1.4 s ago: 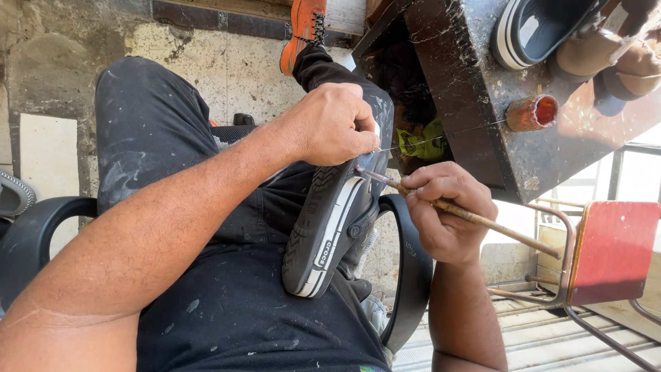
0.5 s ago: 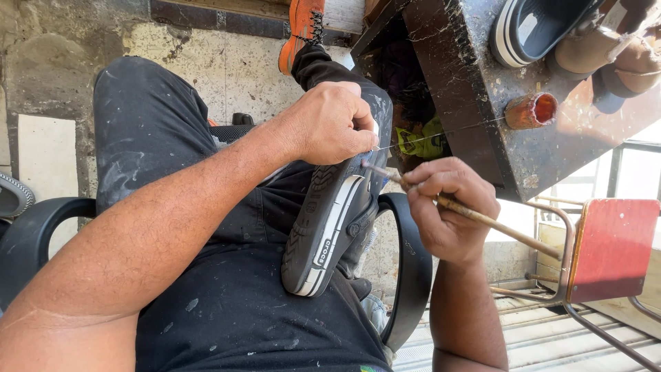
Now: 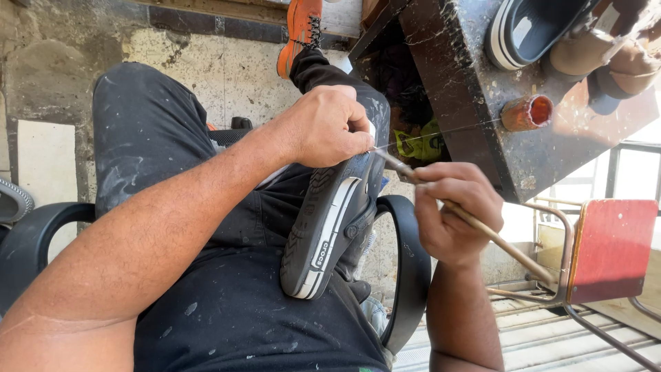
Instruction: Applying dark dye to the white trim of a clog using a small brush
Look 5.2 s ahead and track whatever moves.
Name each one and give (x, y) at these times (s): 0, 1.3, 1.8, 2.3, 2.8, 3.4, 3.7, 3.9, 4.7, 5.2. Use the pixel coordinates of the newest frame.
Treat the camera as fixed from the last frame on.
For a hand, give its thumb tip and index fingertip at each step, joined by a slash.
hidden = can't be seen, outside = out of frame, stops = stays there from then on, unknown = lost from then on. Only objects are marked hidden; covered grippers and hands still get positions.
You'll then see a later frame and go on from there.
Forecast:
black clog with white striped trim: (330, 208) (331, 207) (330, 208) (330, 207) (330, 208) (329, 207) (329, 207) (329, 206) (343, 206) (343, 216)
small wooden-handled brush: (464, 215) (461, 187) (465, 195) (475, 183) (458, 205) (503, 184) (458, 162) (444, 158) (425, 123) (430, 143)
left hand: (369, 139)/(367, 143) (369, 141)/(367, 145) (370, 142)/(367, 146) (370, 142)/(369, 145) (370, 144)/(369, 146) (369, 143)/(366, 144) (365, 149)/(364, 142) (363, 149)/(363, 137) (369, 241)/(350, 121) (364, 256)/(354, 133)
right hand: (421, 176)/(428, 193) (414, 170)/(428, 178) (411, 173)/(426, 185) (420, 163)/(431, 173) (403, 184)/(415, 200) (448, 174)/(447, 176) (422, 160)/(417, 158) (410, 158)/(405, 151) (366, 173)/(385, 111) (372, 197)/(396, 127)

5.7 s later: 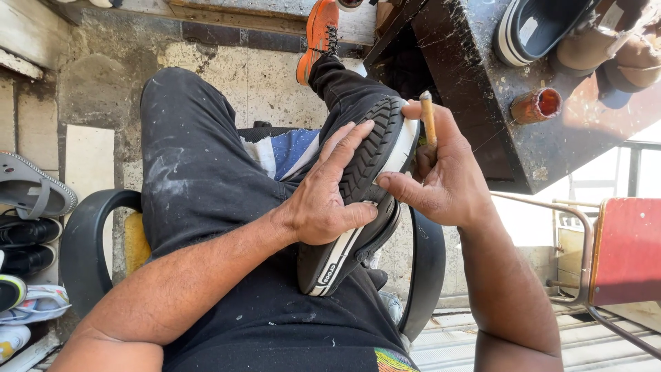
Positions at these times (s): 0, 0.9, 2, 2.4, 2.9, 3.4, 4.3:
black clog with white striped trim: (362, 194) (355, 193) (347, 152) (345, 146) (334, 159) (337, 159) (349, 152)
small wooden-handled brush: (430, 136) (410, 126) (431, 142) (432, 104) (495, 160) (492, 160) (628, 169)
left hand: (369, 213)/(368, 126) (362, 195)/(361, 121) (349, 175)/(368, 120) (372, 156)/(373, 105) (375, 127)/(375, 108) (371, 122)/(374, 110) (385, 110)/(386, 109)
right hand: (383, 179)/(402, 116) (369, 167)/(390, 111) (399, 163)/(393, 152) (426, 113)/(420, 106) (487, 148)/(476, 136) (482, 151)/(474, 137) (588, 145)/(598, 141)

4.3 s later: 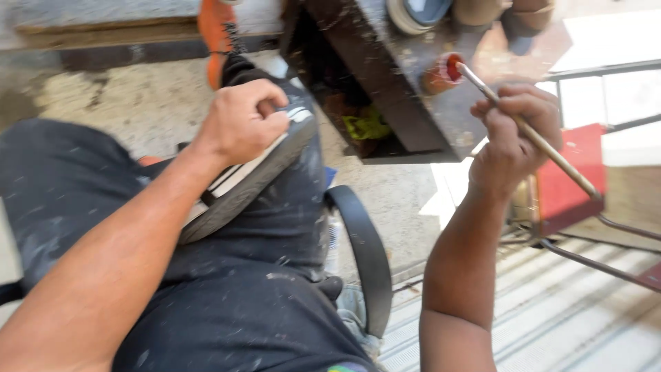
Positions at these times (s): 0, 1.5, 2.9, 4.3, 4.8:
small wooden-handled brush: (529, 131) (382, 150) (382, 132) (379, 138) (388, 140)
left hand: (279, 118)/(281, 116) (289, 121)/(293, 115) (290, 122)/(293, 118) (292, 126)/(296, 122) (289, 127)/(294, 124)
right hand: (489, 112)/(495, 108) (334, 144)/(342, 143) (335, 124)/(346, 126) (327, 124)/(339, 129) (342, 121)/(353, 130)

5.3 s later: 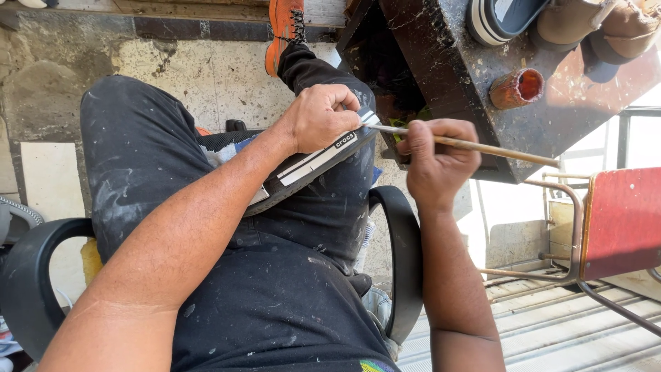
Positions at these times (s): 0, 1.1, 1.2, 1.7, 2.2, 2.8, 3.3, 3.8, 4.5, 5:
small wooden-handled brush: (463, 145) (487, 151) (489, 152) (501, 162) (593, 162) (604, 96) (582, 119) (471, 155) (455, 150) (449, 158)
left hand: (354, 118)/(360, 115) (361, 114)/(367, 103) (364, 114)/(368, 108) (367, 114)/(362, 99) (370, 106)/(354, 108) (371, 112)/(361, 110) (371, 112)/(358, 109) (385, 118)/(360, 111) (374, 107)/(355, 111) (348, 150)/(364, 108)
right hand: (424, 118)/(434, 128) (465, 124)/(458, 124) (467, 126)/(460, 126) (471, 132)/(468, 133) (557, 131)/(564, 125) (551, 90)/(561, 81) (561, 105)/(569, 112) (421, 143)/(435, 139) (409, 128)/(417, 133) (405, 130)/(411, 136)

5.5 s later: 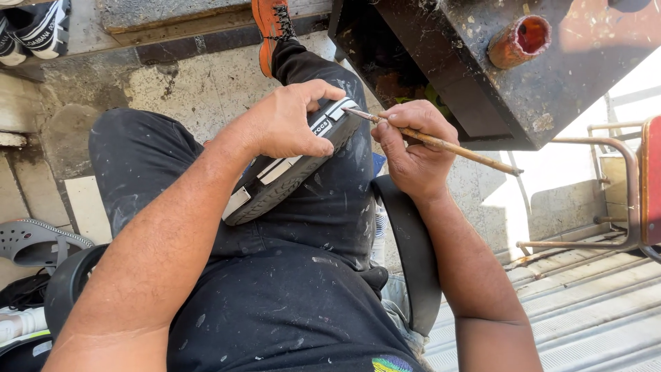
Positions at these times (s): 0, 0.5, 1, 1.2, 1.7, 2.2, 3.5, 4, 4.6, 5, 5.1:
small wooden-handled brush: (433, 142) (435, 142) (432, 142) (433, 143) (434, 139) (437, 131) (416, 156) (523, 125) (618, 10) (637, 43) (631, 51)
left hand: (325, 150)/(341, 100) (323, 150)/(339, 99) (325, 150)/(340, 98) (326, 150)/(341, 99) (324, 150)/(341, 99) (325, 150)/(341, 98) (323, 137)/(342, 97) (322, 130)/(342, 94) (312, 124)/(337, 100) (316, 127)/(332, 98) (319, 126)/(335, 96)
right hand: (383, 117)/(392, 120) (382, 116)/(392, 122) (382, 120)/(391, 124) (382, 121)/(393, 123) (377, 122)/(387, 129) (386, 114)/(394, 121) (354, 143)/(367, 146) (463, 99)/(481, 110) (564, 20)/(566, 19) (606, 31)/(614, 32) (602, 41)/(614, 43)

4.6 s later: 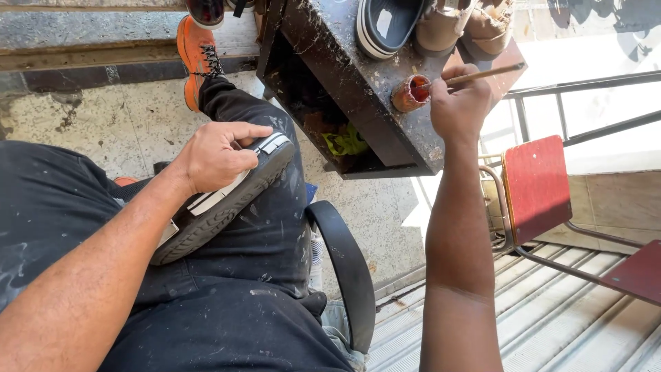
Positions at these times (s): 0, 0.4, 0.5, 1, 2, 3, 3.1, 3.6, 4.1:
small wooden-handled brush: (470, 77) (484, 100) (482, 105) (350, 171) (341, 182) (350, 161) (355, 157) (348, 170) (343, 167)
right hand: (439, 82)/(440, 81) (465, 91)/(470, 92) (464, 97)/(471, 99) (309, 167)/(320, 169) (298, 166)/(304, 174) (313, 149)/(323, 151) (314, 148)/(325, 150) (307, 159)/(318, 161) (303, 163)/(313, 165)

